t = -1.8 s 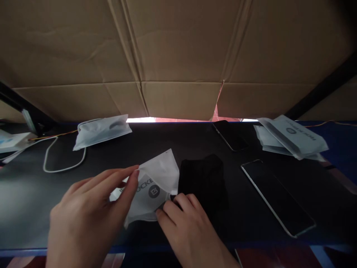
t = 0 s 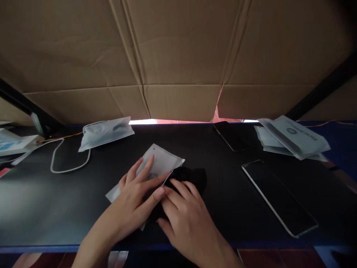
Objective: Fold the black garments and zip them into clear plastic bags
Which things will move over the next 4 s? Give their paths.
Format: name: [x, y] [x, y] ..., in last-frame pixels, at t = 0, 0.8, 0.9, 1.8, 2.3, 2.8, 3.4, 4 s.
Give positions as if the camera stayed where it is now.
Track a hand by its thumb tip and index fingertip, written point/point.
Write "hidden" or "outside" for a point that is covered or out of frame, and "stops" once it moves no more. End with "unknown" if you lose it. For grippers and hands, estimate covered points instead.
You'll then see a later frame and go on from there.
frosted plastic zip bag: [148, 181] [150, 189] [151, 188] [152, 189] [154, 187] [158, 193] [155, 201] [164, 214]
black fabric garment: [181, 186] [183, 180] [184, 180] [176, 185] hidden hidden [157, 200] [163, 208]
left hand: [162, 188]/[168, 174] [159, 194]/[165, 168] [163, 199]/[168, 169] [169, 211]/[171, 169] [161, 207]/[170, 171] [169, 218]/[174, 174] [168, 181]/[174, 160] [184, 162]/[185, 173]
right hand: [157, 214]/[155, 195] [153, 212]/[147, 190] [152, 208]/[143, 186] [158, 213]/[152, 202] [135, 202]/[130, 178] [149, 209]/[139, 181] [185, 215]/[175, 211] [191, 164]/[189, 173]

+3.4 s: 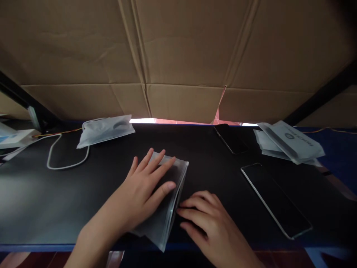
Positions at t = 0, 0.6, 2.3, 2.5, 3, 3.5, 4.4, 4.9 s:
frosted plastic zip bag: [157, 201] [166, 214] hidden [93, 195] [93, 195] [143, 181] [168, 196] [167, 210]
black fabric garment: [161, 199] [168, 208] hidden [104, 191] [104, 191] [147, 183] [169, 193] [170, 208]
left hand: [171, 181]/[177, 160] [187, 163]/[187, 173] unknown
right hand: [187, 216]/[176, 212] [194, 165]/[190, 174] [209, 198]/[206, 179] [207, 200]/[206, 178] [207, 200]/[206, 179] [207, 199]/[204, 181] [201, 224]/[189, 224] [207, 196]/[198, 194]

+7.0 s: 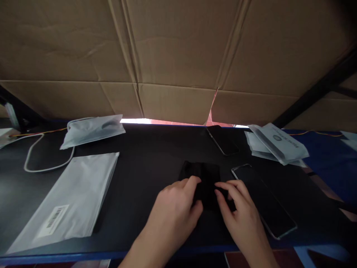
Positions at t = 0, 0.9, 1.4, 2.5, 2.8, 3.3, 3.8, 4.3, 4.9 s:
black fabric garment: [200, 186] [163, 191] [160, 199] [157, 191] [159, 194] [169, 197] [169, 196] [169, 196] [163, 196]
right hand: [219, 191]/[214, 185] [217, 193]/[213, 194] [222, 198]/[204, 192] [210, 198]/[206, 193] [226, 223]/[220, 221] [193, 188]/[190, 168] [197, 164]/[192, 153] [211, 156]/[207, 157] [221, 238]/[212, 214]

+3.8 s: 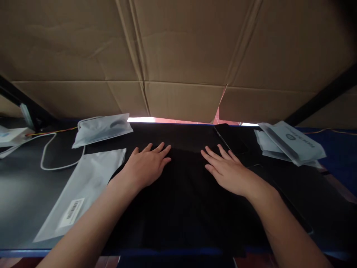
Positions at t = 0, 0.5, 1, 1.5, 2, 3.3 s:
black fabric garment: [178, 195] [179, 195] [173, 196] [175, 184] [173, 184] [194, 187]
left hand: [167, 157]/[170, 147] [163, 153]/[164, 153] [155, 236]/[168, 210] [158, 174]/[167, 169] [121, 171]/[113, 165] [184, 183]/[182, 158]
right hand: [206, 163]/[200, 152] [221, 155]/[217, 156] [234, 238]/[224, 214] [224, 188]/[221, 178] [212, 202]/[204, 179] [228, 195]/[222, 174]

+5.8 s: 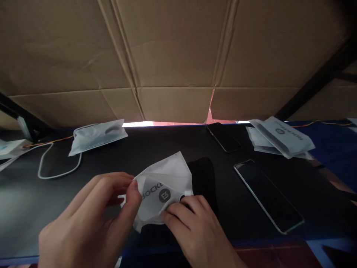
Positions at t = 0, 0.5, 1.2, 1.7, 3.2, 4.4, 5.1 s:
frosted plastic zip bag: [159, 191] [155, 178] [152, 177] [155, 185] [147, 178] [144, 200] [137, 206]
black fabric garment: [200, 185] [200, 185] [183, 188] [183, 188] [176, 185] [167, 193] [152, 200]
left hand: [134, 192]/[134, 187] [146, 188]/[146, 191] [161, 193]/[162, 199] [165, 191]/[165, 197] [146, 199]/[162, 162] [146, 193]/[153, 166] [146, 192]/[154, 169]
right hand: [169, 220]/[160, 216] [197, 236]/[184, 203] [200, 202]/[186, 182] [174, 208]/[166, 200] [174, 202]/[162, 189] [139, 232]/[142, 205] [155, 227]/[149, 209]

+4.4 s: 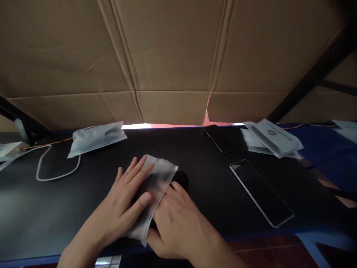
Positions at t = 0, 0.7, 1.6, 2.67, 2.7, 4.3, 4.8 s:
frosted plastic zip bag: [145, 197] [138, 203] [146, 206] [153, 214] [153, 211] [93, 194] [129, 189]
black fabric garment: [167, 192] [153, 198] [149, 205] [155, 210] [155, 208] [97, 193] [132, 187]
left hand: [148, 191]/[154, 165] [147, 190]/[154, 169] [151, 196]/[157, 170] [174, 163]/[174, 168] [173, 161]/[173, 167] [183, 204]/[183, 175] unknown
right hand: [141, 228]/[143, 203] [156, 223]/[150, 206] [166, 218]/[157, 204] [178, 175]/[181, 187] [178, 178]/[181, 190] [193, 196]/[190, 175] unknown

